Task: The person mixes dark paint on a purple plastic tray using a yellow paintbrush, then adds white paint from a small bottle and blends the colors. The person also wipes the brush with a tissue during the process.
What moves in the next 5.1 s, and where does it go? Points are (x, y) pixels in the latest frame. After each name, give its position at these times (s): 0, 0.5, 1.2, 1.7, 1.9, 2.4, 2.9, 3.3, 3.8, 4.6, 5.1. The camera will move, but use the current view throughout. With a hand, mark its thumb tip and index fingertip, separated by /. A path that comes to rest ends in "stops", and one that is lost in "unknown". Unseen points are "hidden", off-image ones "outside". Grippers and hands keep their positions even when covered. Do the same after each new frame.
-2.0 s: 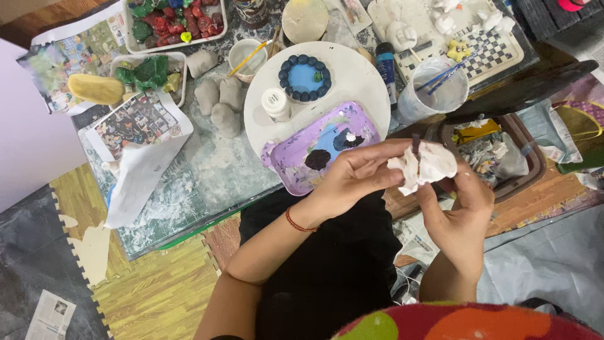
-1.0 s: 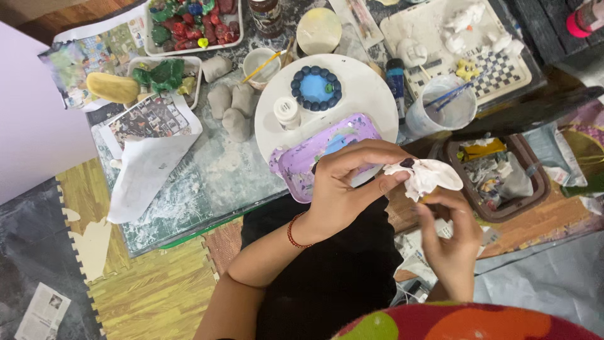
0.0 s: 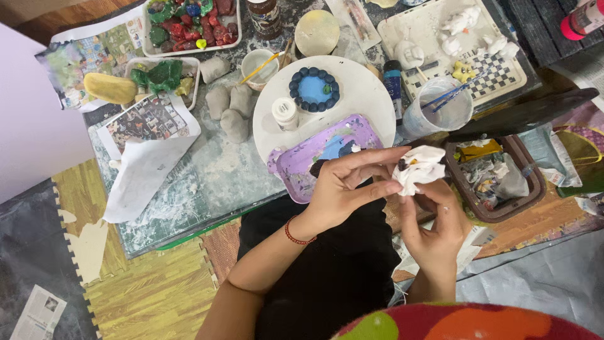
crumpled white tissue: (419, 168) (408, 167) (401, 176) (405, 187) (403, 187) (394, 192) (389, 192) (396, 196) (393, 191) (378, 193) (376, 177)
yellow paintbrush: (411, 172) (404, 186) (444, 175) (455, 185) (449, 192) (416, 193) (404, 186) (438, 191) (418, 198) (439, 192) (397, 194)
left hand: (393, 189)/(402, 152) (390, 179)/(392, 158) (392, 192)/(400, 152) (381, 193)/(377, 127) (379, 186)/(370, 122) (374, 182)/(385, 144) (380, 198)/(392, 169) (380, 195)/(392, 182) (376, 192)/(391, 177) (378, 198)/(382, 181) (372, 182)/(374, 180)
right hand: (404, 193)/(422, 186) (403, 191)/(414, 187) (422, 183)/(432, 176) (434, 191)/(451, 185) (431, 196)/(451, 189) (413, 194)/(433, 189) (401, 195)/(421, 190) (420, 201)/(442, 193) (415, 199)/(439, 196) (426, 205)/(440, 198) (395, 216)/(406, 206)

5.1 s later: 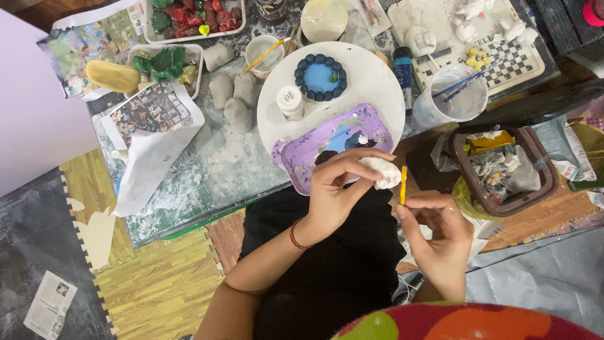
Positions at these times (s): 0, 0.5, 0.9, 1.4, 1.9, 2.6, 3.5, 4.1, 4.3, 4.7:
crumpled white tissue: (381, 172) (386, 176) (385, 181) (387, 189) (393, 189) (345, 154) (374, 178) (245, 127) (237, 130) (253, 148)
yellow paintbrush: (403, 190) (397, 185) (396, 191) (390, 197) (400, 191) (400, 206) (382, 197) (392, 185) (411, 186) (432, 166)
left hand: (378, 177)/(379, 175) (373, 179)/(366, 161) (378, 190)/(382, 144) (374, 189)/(386, 150) (385, 194)/(388, 130) (356, 160)/(350, 122) (373, 187)/(385, 161) (255, 126)/(247, 116) (244, 135)/(237, 120) (271, 131)/(252, 100)
right hand: (400, 212)/(412, 202) (394, 204)/(406, 198) (390, 206)/(402, 201) (388, 203)/(400, 200) (395, 203)/(406, 200) (399, 220)/(401, 212) (381, 207)/(379, 202) (393, 198)/(395, 186) (408, 190)/(403, 177) (438, 166)/(430, 163)

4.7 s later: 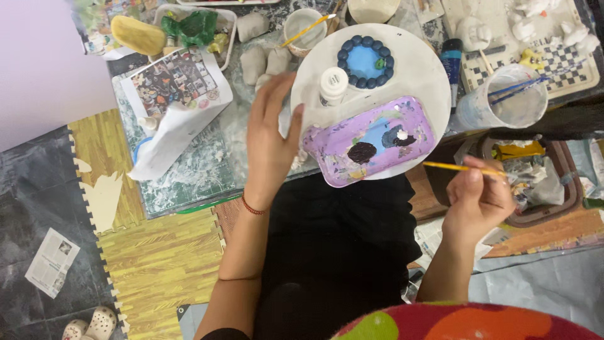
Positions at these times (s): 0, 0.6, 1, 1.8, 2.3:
crumpled white tissue: (279, 127) (299, 155) (282, 138) hidden hidden
yellow paintbrush: (468, 169) (455, 158) (452, 152) (435, 83) (427, 90)
left hand: (302, 111)/(289, 75) (298, 162)/(291, 134) (286, 150)/(278, 129) (377, 81)/(385, 46) (417, 52)/outside
right hand: (475, 170)/(466, 165) (461, 154)/(456, 150) (461, 148)/(452, 145) (429, 81)/(445, 76) (419, 60)/outside

